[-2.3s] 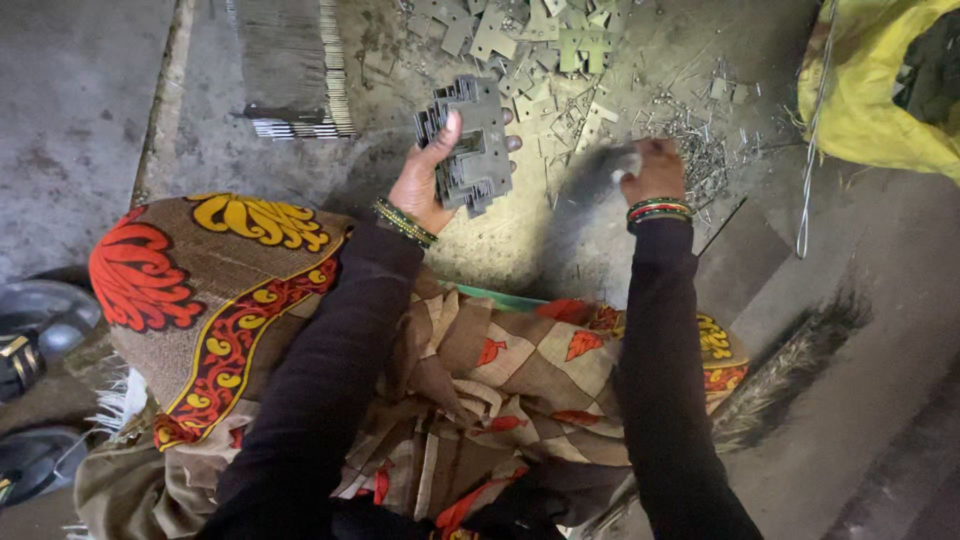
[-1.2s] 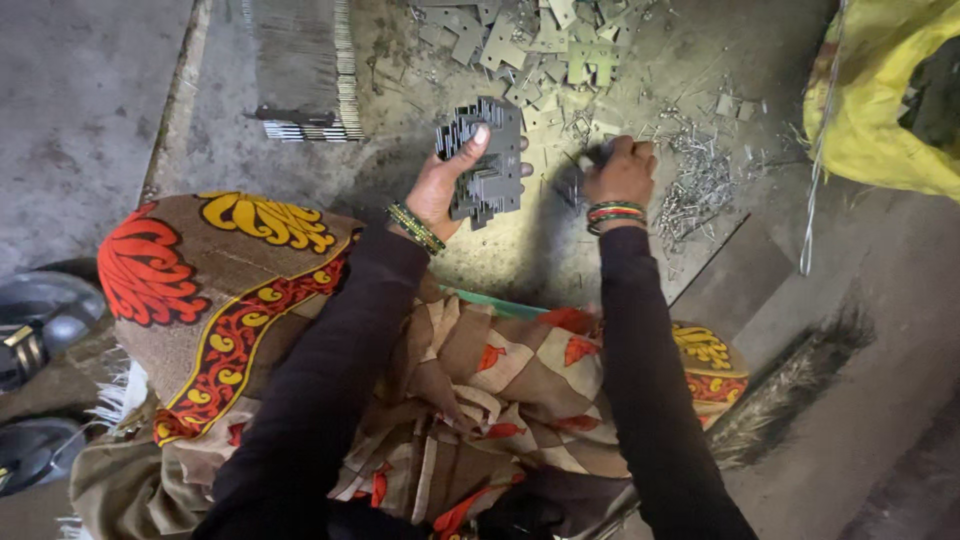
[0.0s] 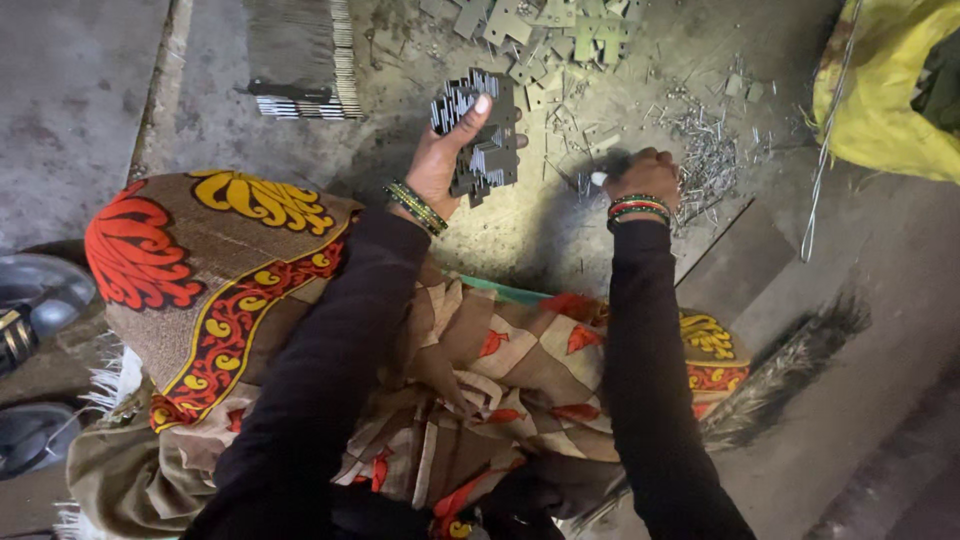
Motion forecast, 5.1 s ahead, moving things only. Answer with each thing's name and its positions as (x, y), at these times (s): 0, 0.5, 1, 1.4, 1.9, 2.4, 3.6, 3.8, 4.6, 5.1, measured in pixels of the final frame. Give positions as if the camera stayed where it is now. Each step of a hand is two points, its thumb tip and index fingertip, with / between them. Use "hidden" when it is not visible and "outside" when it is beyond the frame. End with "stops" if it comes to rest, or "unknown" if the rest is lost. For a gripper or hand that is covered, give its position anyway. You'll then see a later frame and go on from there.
thick stack of notched metal plates: (480, 135) (474, 153) (434, 188) (345, 163) (422, 169) (413, 163) (479, 220) (478, 179) (497, 205) (493, 210)
left hand: (481, 103)/(499, 99) (476, 116)/(494, 111) (428, 156)/(451, 142) (397, 155)/(418, 142) (435, 156)/(423, 114) (406, 139)/(408, 106) (451, 211)/(472, 177) (460, 218)/(418, 126) (470, 236)/(476, 177) (478, 237)/(476, 173)
right hand: (603, 182)/(648, 165) (610, 185)/(652, 168) (614, 199)/(642, 196) (433, 214)/(443, 190) (393, 246)/(401, 215) unknown

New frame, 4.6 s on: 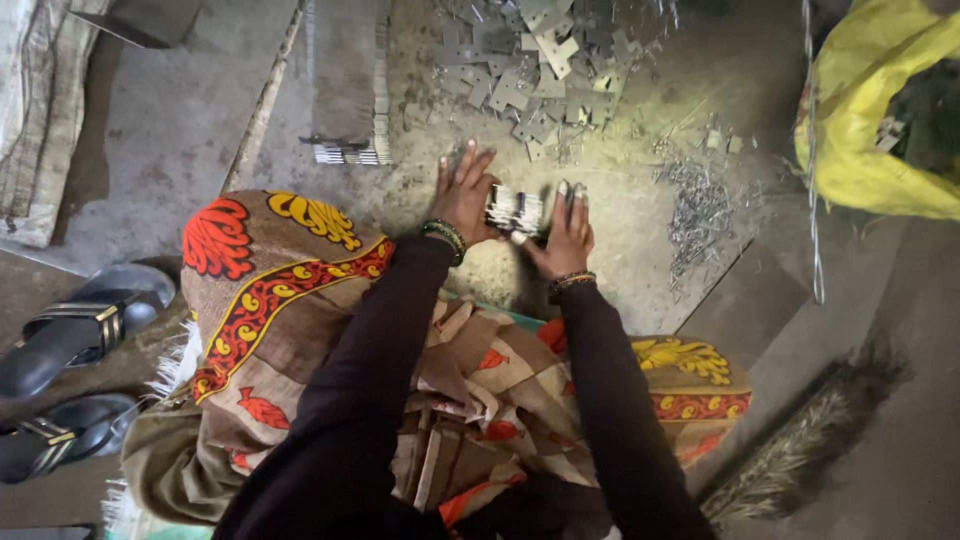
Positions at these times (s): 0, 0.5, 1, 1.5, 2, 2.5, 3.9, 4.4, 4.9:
thick stack of notched metal plates: (518, 210) (514, 213) (520, 206) (519, 207) (522, 203) (526, 197) outside stops
left hand: (494, 236)/(497, 183) (501, 234)/(497, 178) (502, 231)/(496, 179) (506, 230)/(503, 175) (507, 226)/(507, 174) (512, 230)/(502, 164) outside (432, 96)/(395, 13) (424, 93)/(418, 87)
right hand: (511, 243)/(556, 192) (511, 247)/(548, 195) (513, 240)/(560, 194) (511, 240)/(557, 194) (506, 237)/(553, 192) (533, 221)/(553, 162) outside (521, 86)/(540, 20) (498, 100)/(512, 74)

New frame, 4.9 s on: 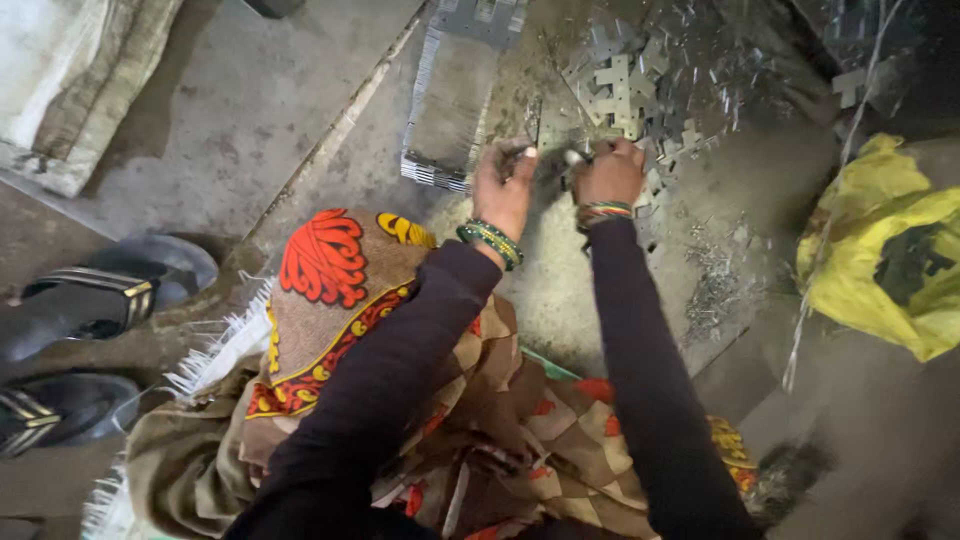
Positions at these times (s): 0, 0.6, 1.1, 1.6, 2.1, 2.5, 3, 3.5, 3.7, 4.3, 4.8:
thin stack of notched metal plates: hidden (520, 160) (538, 176) (565, 240) (574, 279) (575, 279) (560, 271) (563, 277) (565, 282) (562, 270) (561, 281)
left hand: (529, 161)/(523, 151) (532, 149)/(546, 163) (552, 174)/(553, 176) (580, 230)/(588, 231) (586, 248)/(593, 266) (573, 243)/(581, 258) (569, 240)/(577, 254) (567, 233)/(580, 259) (571, 233)/(580, 261) (534, 219)/(576, 239) (570, 230)/(588, 268)
right hand: (579, 176)/(598, 155) (599, 142)/(601, 123) (638, 191)/(649, 171) (682, 273)/(690, 262) (636, 308)/(684, 290) (622, 303)/(645, 281) (651, 282)/(666, 277) (646, 278)/(654, 277) (649, 280)/(660, 275) (621, 307)/(630, 282) (653, 271)/(656, 267)

